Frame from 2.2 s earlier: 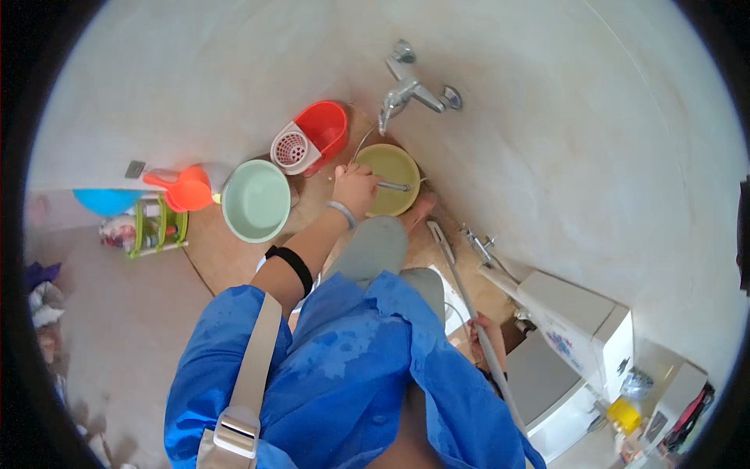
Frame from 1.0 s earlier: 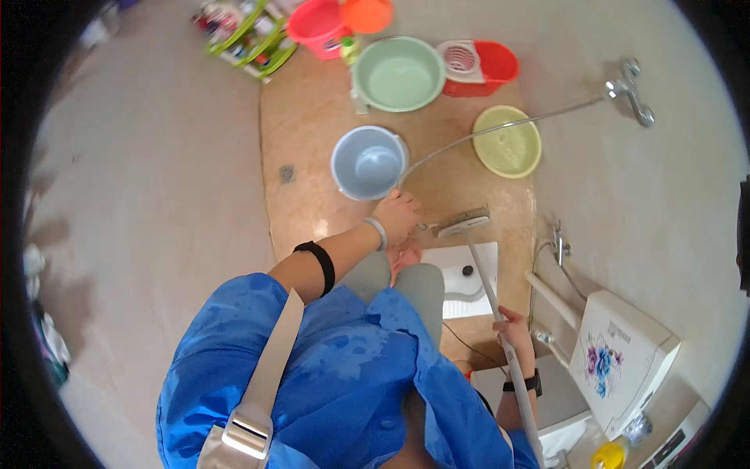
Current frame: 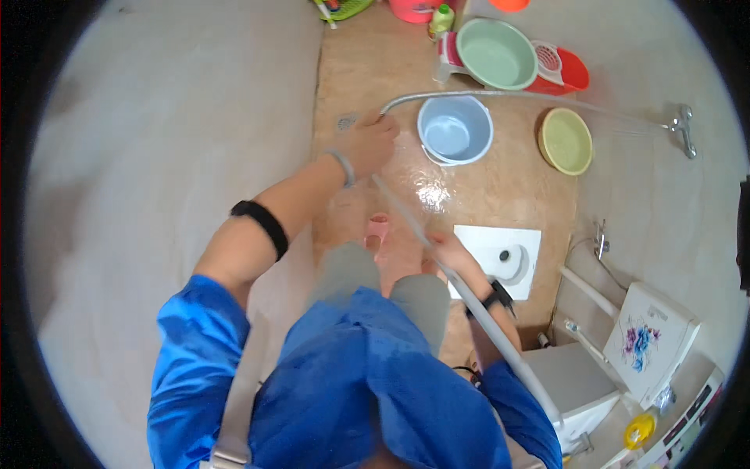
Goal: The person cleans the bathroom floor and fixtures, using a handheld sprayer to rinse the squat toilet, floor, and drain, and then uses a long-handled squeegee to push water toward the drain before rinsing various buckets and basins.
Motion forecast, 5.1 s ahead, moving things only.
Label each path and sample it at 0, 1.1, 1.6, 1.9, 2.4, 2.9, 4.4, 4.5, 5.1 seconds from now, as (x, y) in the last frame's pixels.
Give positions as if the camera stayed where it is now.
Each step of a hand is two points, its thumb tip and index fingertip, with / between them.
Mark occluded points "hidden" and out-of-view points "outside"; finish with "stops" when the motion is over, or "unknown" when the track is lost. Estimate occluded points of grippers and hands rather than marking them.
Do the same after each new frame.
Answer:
metal shower hose with nozzle: (383, 114) outside outside outside (368, 53) (459, 161) (472, 132) (472, 125) (493, 116)
long-handled white squeegee: (439, 258) (432, 210) (379, 81) (366, 144) (452, 273) (498, 315) (442, 229) (439, 202) (244, 33)
left hand: (382, 146)/(382, 144) outside outside (334, 8)/(338, 10) (348, 84)/(353, 79) (448, 152)/(460, 152) (457, 191)/(478, 186) (434, 194)/(457, 197) (239, 2)/(243, 10)
right hand: (425, 245)/(421, 232) (435, 218)/(437, 203) (360, 70)/(364, 64) (346, 133)/(344, 126) (446, 265)/(448, 250) (498, 314)/(504, 307) (470, 132)/(466, 123) (476, 120)/(471, 113) (508, 105)/(495, 102)

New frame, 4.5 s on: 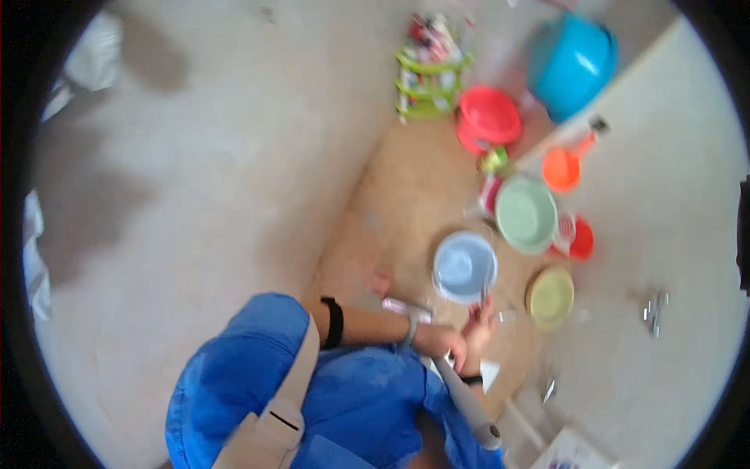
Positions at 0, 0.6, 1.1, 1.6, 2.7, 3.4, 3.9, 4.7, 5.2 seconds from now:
metal shower hose with nozzle: (485, 303) (503, 301) (517, 300) hidden (520, 259) (519, 256) (520, 261) (524, 267) (516, 306)
long-handled white squeegee: (443, 363) (368, 148) (372, 73) (357, 49) (357, 60) (359, 54) (335, 58) (332, 69) (332, 69)
left hand: (442, 358)/(456, 364) (364, 105)/(362, 114) (377, 6)/(367, 14) outside/(357, 2) outside/(360, 8) outside/(360, 0) outside/(330, 7) (489, 241)/(492, 238) (485, 206)/(478, 199)
right hand: (489, 302)/(488, 291) (517, 298)/(509, 290) (537, 300)/(527, 290) (537, 261)/(528, 255) (522, 255)/(522, 248) (521, 252)/(520, 244) (525, 249)/(516, 243) (531, 281)/(522, 283) (525, 319)/(515, 318)

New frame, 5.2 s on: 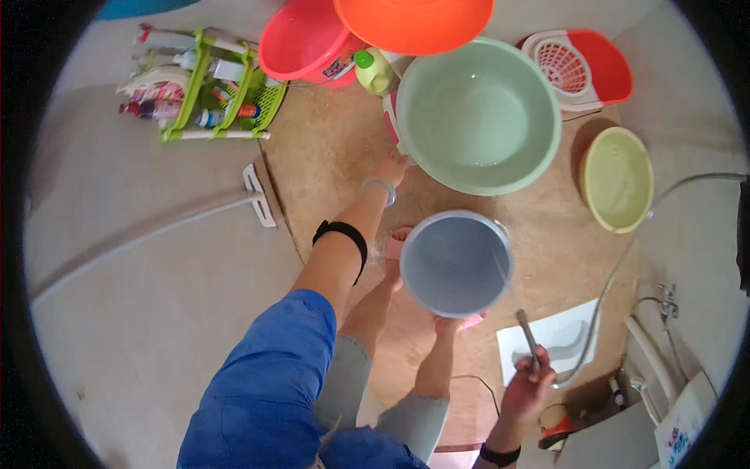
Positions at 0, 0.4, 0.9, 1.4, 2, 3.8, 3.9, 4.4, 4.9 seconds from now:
metal shower hose with nozzle: (531, 344) (524, 241) (519, 207) (397, 221) (394, 258) (535, 319) (536, 320) (532, 317) (550, 369)
light blue bucket: (456, 264) (456, 264) (456, 264) (456, 264) (456, 264) (456, 264) (456, 264) (441, 232) (456, 276)
mint green basin: (478, 116) (478, 116) (478, 116) (423, 139) (264, 192) stops
pink and white plastic stool: (393, 121) (388, 118) (384, 114) (345, 163) (311, 213) stops
left hand: (401, 154)/(388, 148) (366, 129)/(366, 131) (396, 128)/(389, 129) (352, 169)/(358, 172) (281, 235)/(251, 247) (351, 242)/(347, 222) (369, 250)/(370, 229) (414, 278)/(411, 273) (379, 237)/(387, 237)
right hand: (552, 371)/(532, 375) (543, 261)/(528, 255) (545, 201)/(525, 196) (425, 223)/(405, 231) (416, 260)/(411, 281) (560, 349)/(538, 358) (559, 351)/(537, 360) (567, 353)/(539, 367) (565, 393)/(547, 380)

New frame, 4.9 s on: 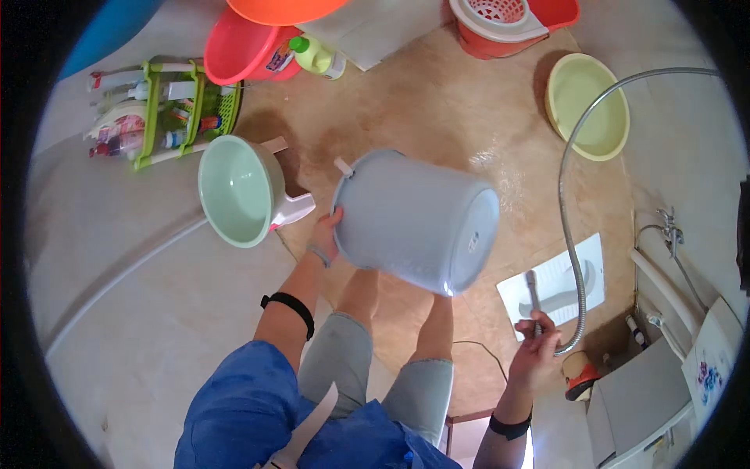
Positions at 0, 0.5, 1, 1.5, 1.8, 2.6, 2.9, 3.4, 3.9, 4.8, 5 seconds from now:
metal shower hose with nozzle: (536, 305) (622, 371) (620, 313) (603, 184) (623, 140) hidden hidden hidden (655, 10) (619, 24) (607, 49)
light blue bucket: (416, 223) (521, 304) (569, 265) (565, 274) stops
red mop bucket with wringer: (511, 23) (511, 23) (511, 23) (509, 13) (485, 43) (336, 161) (346, 223) (377, 289) (389, 253) (446, 44) (444, 31)
left hand: (340, 203)/(350, 202) (512, 274)/(497, 270) (533, 277)/(532, 276) (491, 26)/(486, 33) (446, 55)/(433, 61) (374, 191)/(345, 180) (384, 242)/(346, 233) (375, 286)/(333, 297) (372, 266)/(332, 278) (383, 107)/(365, 127) (393, 81)/(383, 94)
right hand: (559, 330)/(536, 319) (633, 393)/(615, 388) (641, 364)/(617, 359) (651, 231)/(618, 236) (673, 177)/(639, 190) unknown

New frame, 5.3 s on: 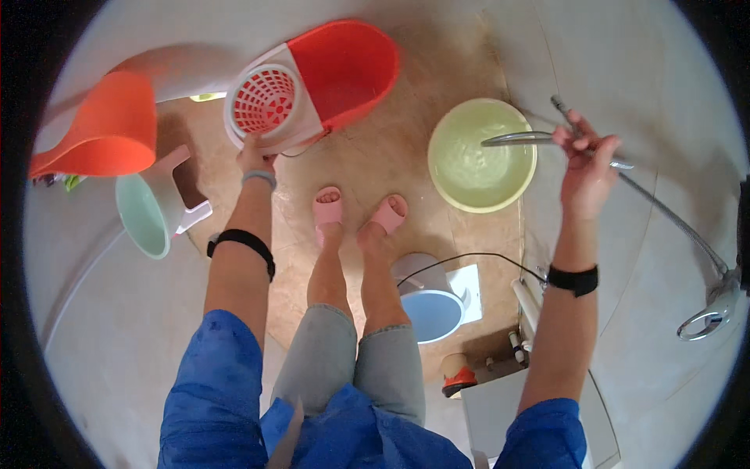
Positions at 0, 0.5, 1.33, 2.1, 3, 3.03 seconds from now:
metal shower hose with nozzle: (572, 121) (568, 136) (443, 240) (273, 261) outside outside
red mop bucket with wringer: (311, 86) (295, 90) (316, 80) stops
left hand: (253, 129)/(255, 130) (250, 133)/(253, 136) (308, 188)/(302, 177) (269, 265)/(269, 255) outside outside
right hand: (613, 134)/(580, 138) (610, 124)/(586, 146) (469, 236)/(442, 252) (259, 268)/(262, 268) (422, 310)/(420, 294) (452, 328)/(455, 308)

